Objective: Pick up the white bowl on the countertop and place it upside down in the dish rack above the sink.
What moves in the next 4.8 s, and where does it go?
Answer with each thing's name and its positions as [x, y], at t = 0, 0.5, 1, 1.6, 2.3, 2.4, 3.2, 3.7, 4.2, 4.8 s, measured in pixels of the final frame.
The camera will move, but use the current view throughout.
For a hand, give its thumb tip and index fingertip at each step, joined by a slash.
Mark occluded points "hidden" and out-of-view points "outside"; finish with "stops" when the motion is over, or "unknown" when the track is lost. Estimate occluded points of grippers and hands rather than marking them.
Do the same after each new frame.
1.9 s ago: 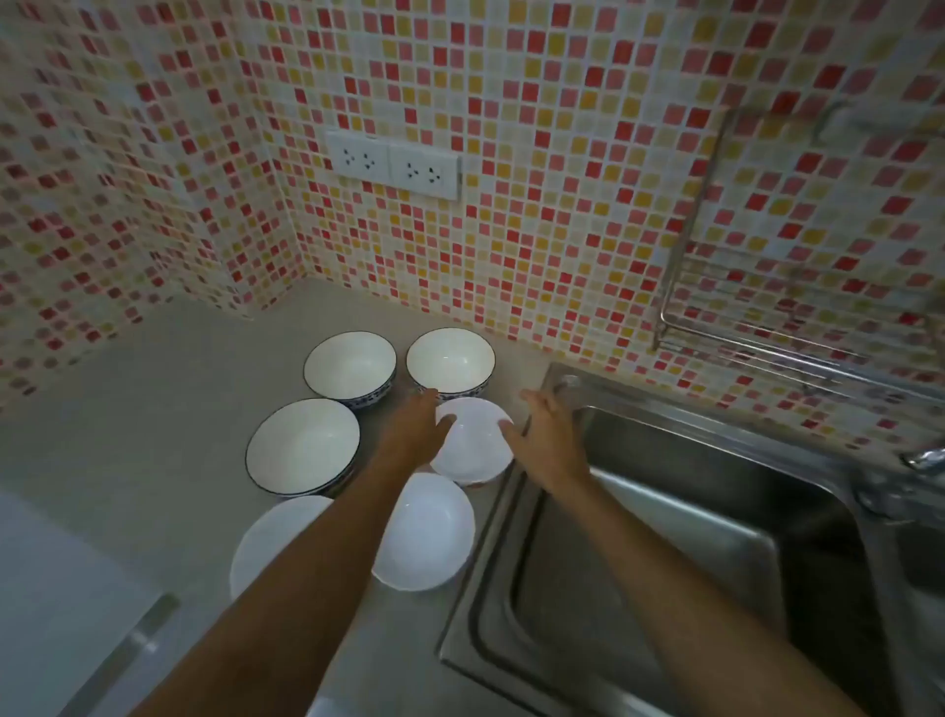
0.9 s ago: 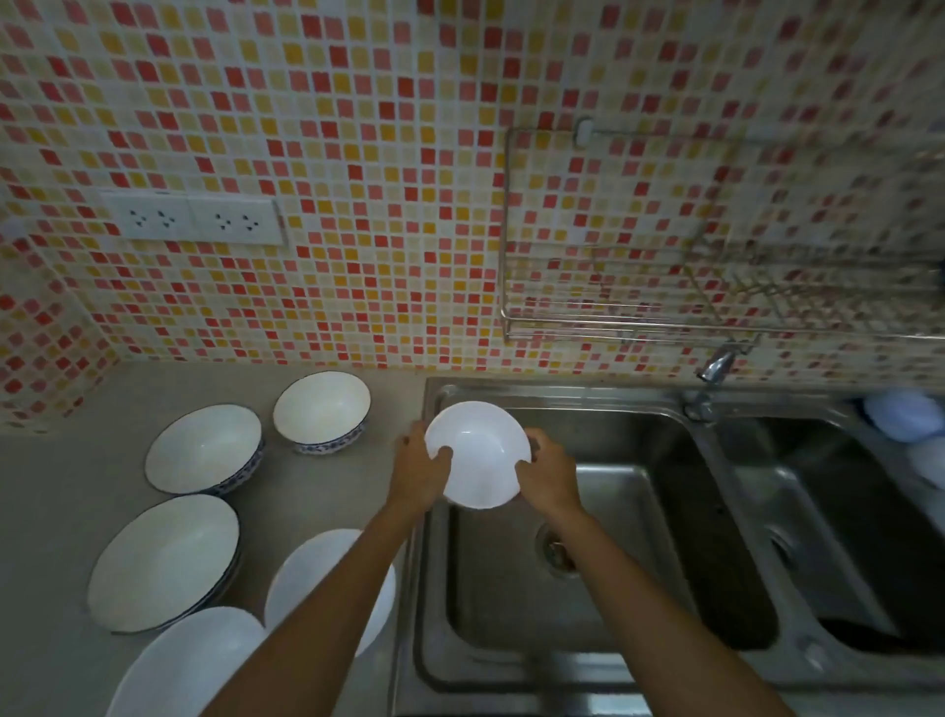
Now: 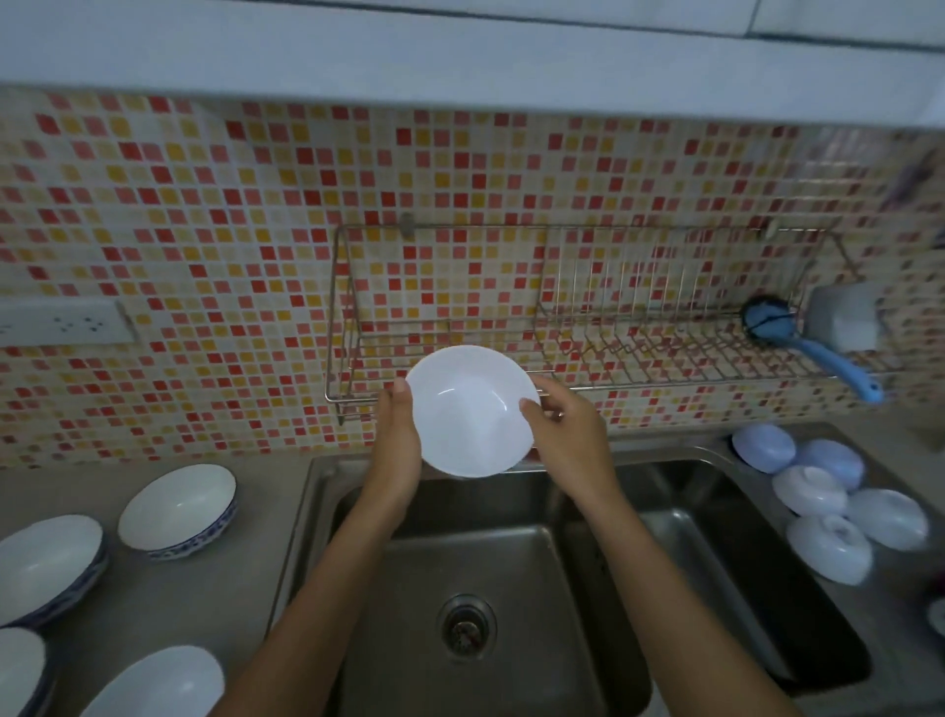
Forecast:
white bowl with printed design: [471, 409] [496, 311] [482, 337] [480, 351] [506, 352] stops
white bowl with colorful print: [156, 689] [156, 689] [156, 689] [156, 689] [156, 689] [156, 689] [156, 689] [156, 689] [192, 645] [340, 486]
left hand: [406, 377]/[410, 367] [470, 268]/[456, 257] [506, 368]/[498, 301] [502, 372]/[504, 323] [502, 360]/[495, 331] [502, 359]/[493, 333] [253, 603]/[215, 566] outside [149, 626]/[149, 604] [272, 454]/[305, 465]
right hand: [524, 395]/[520, 373] [531, 368]/[532, 350] [534, 387]/[538, 365] [537, 385]/[535, 368] [539, 394]/[540, 373] [540, 395]/[540, 374] [348, 574]/[354, 527] outside/[220, 659] [263, 625]/[265, 595] [393, 476]/[390, 466]

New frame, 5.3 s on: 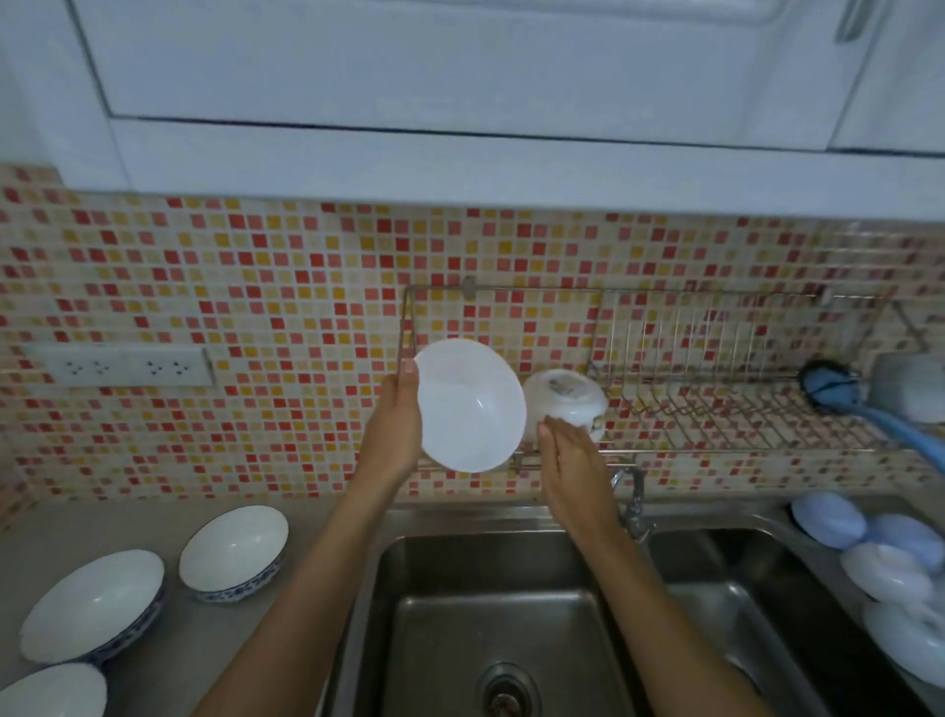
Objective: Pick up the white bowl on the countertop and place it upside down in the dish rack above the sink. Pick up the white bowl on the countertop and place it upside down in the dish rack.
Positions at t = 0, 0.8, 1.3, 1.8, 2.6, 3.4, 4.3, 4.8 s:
white bowl with colorful print: [467, 405] [465, 432] [460, 436] stops
white bowl with red floral print: outside outside outside outside outside outside outside [338, 612]
left hand: [410, 369]/[419, 366] [492, 464]/[482, 401] [469, 461]/[478, 413] [481, 455]/[474, 434] [472, 502]/[457, 465] outside outside [283, 603]/[266, 581]
right hand: [547, 437]/[538, 432] [537, 489]/[539, 462] [536, 489]/[539, 463] [535, 490]/[537, 464] [527, 503]/[539, 465] outside outside [383, 641]/[393, 581]

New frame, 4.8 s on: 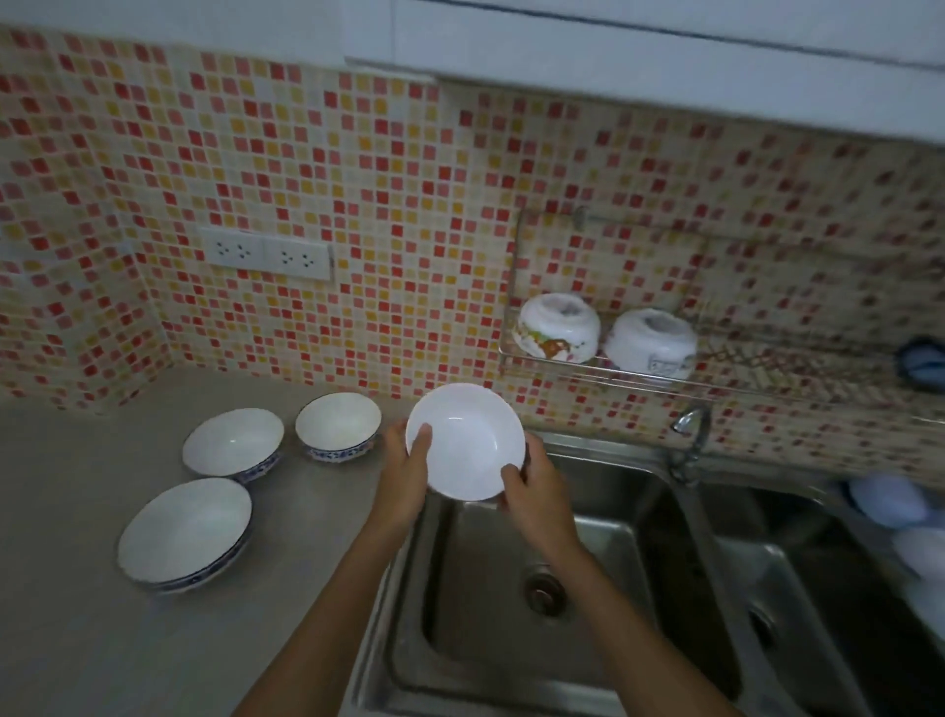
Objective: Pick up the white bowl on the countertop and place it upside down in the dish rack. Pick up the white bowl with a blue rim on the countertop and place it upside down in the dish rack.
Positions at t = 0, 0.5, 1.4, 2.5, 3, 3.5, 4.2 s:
white bowl with red floral print: [465, 441] [585, 351] [697, 299] [653, 337] stops
left hand: [432, 421]/[412, 407] [537, 320]/[534, 319] [704, 333]/[700, 265] [664, 344]/[669, 311] [625, 337]/[586, 319] [605, 398]/[584, 355] [183, 520]/[135, 510]
right hand: [501, 467]/[509, 427] [653, 356]/[635, 355] [702, 378]/[706, 369] [698, 380]/[704, 370] [700, 383]/[708, 371] [650, 439]/[676, 405] [270, 544]/[294, 489]

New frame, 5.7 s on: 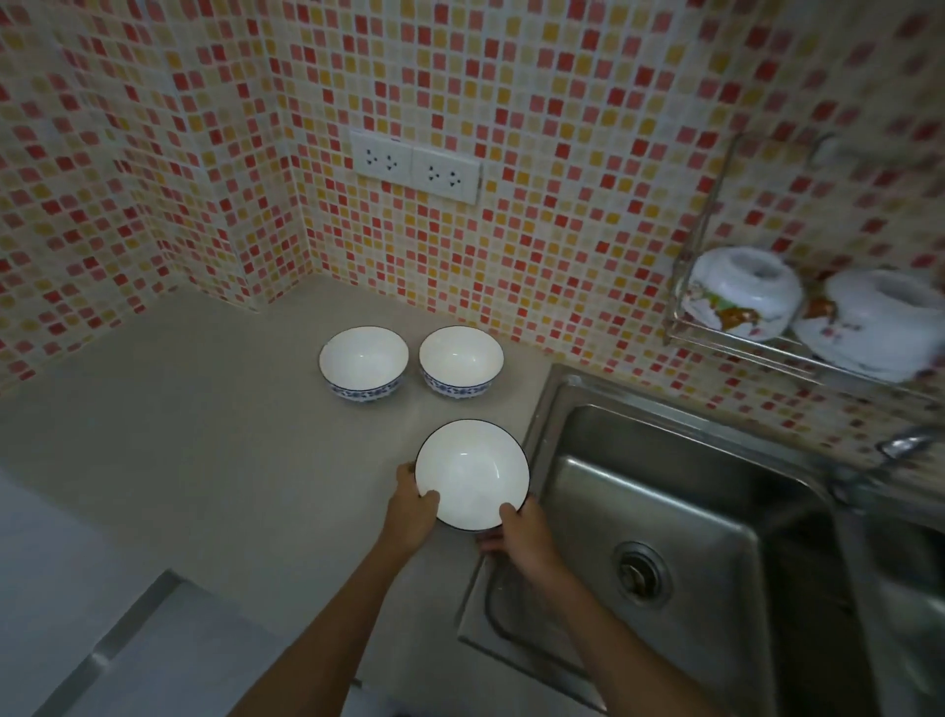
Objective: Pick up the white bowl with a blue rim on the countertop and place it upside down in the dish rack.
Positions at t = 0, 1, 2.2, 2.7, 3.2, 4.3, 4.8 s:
white bowl with blue rim: [471, 475] [725, 361] [838, 234] [758, 273] [740, 293] [750, 294] [745, 282]
left hand: [436, 498]/[423, 470] [712, 336]/[686, 322] [893, 281]/[909, 208] [790, 333]/[834, 267] [767, 342]/[808, 263] [763, 308]/[777, 267] [887, 355]/[911, 316]
right hand: [503, 513]/[500, 495] [845, 397]/[819, 385] [887, 350]/[922, 328] [873, 373]/[873, 356] [881, 376]/[861, 380] [879, 423]/[910, 386] [879, 425]/[910, 388]

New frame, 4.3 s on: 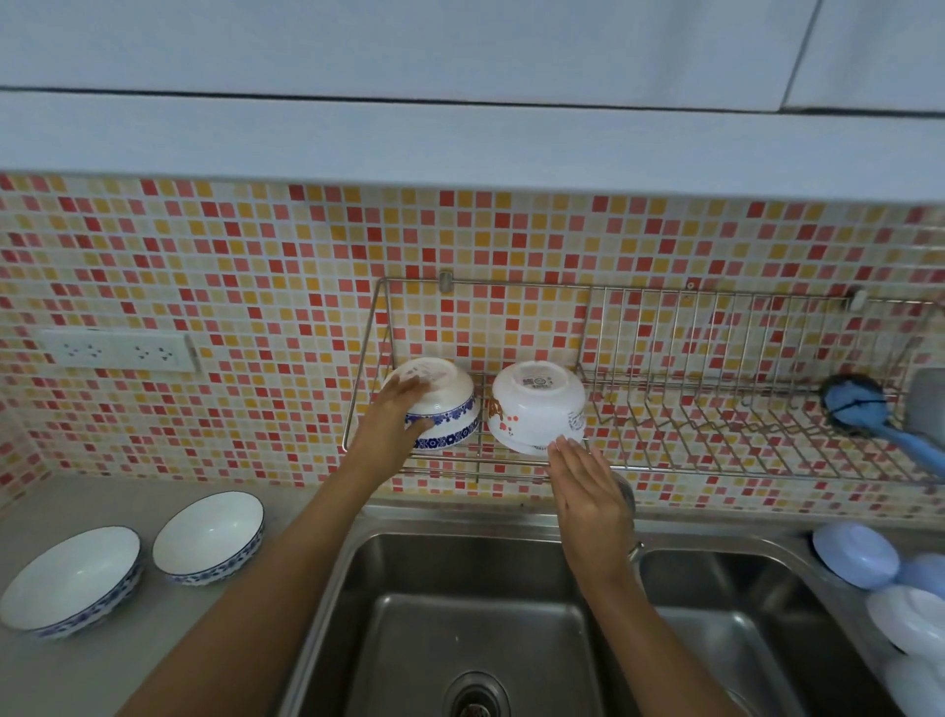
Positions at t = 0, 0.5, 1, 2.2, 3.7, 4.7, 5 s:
white bowl with blue rim: [210, 537] [210, 537] [210, 537] [220, 532] [419, 465] [543, 361] [540, 392]
left hand: [428, 417]/[430, 379] [519, 435]/[530, 397] [427, 508]/[454, 446] [198, 534]/[184, 502] [349, 421]/[379, 417] [567, 403]/[567, 339] [557, 436]/[566, 372]
right hand: [550, 491]/[552, 453] [552, 492]/[553, 455] [525, 522]/[542, 465] [209, 557]/[246, 553] [566, 458]/[586, 420] [578, 474]/[585, 449] [579, 476]/[584, 445]

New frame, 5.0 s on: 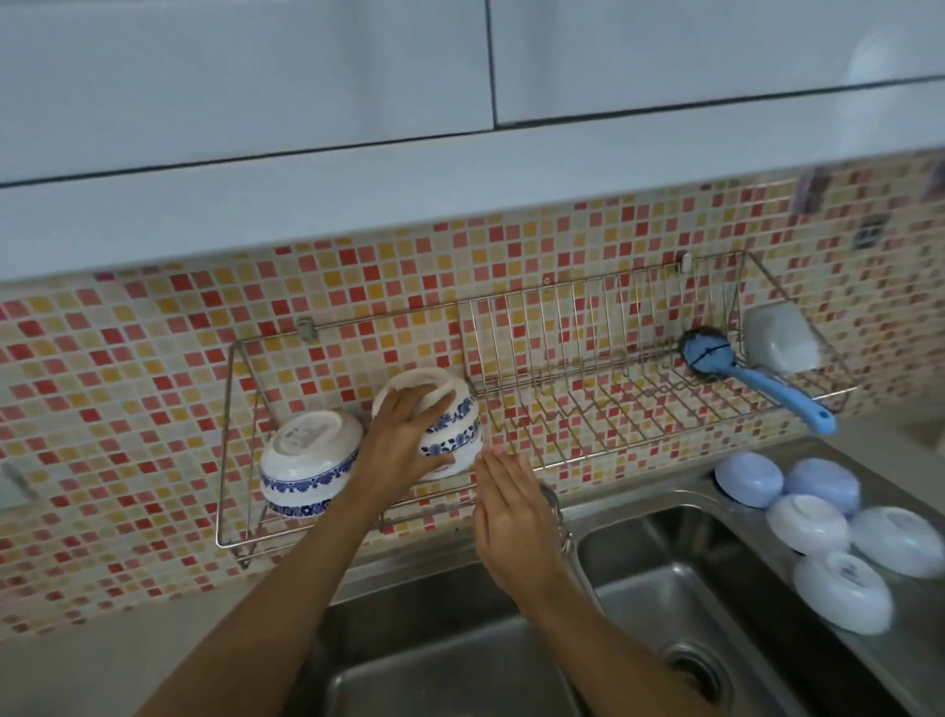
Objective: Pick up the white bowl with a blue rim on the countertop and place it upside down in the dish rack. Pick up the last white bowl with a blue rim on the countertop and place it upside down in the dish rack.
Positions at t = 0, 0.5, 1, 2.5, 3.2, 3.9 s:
left hand: [454, 459]/[448, 392] [448, 469]/[439, 393] [449, 473]/[440, 401] [301, 568]/[291, 512] outside outside
right hand: [479, 495]/[480, 462] [478, 495]/[479, 463] [478, 496]/[479, 464] [443, 513]/[467, 469] outside outside

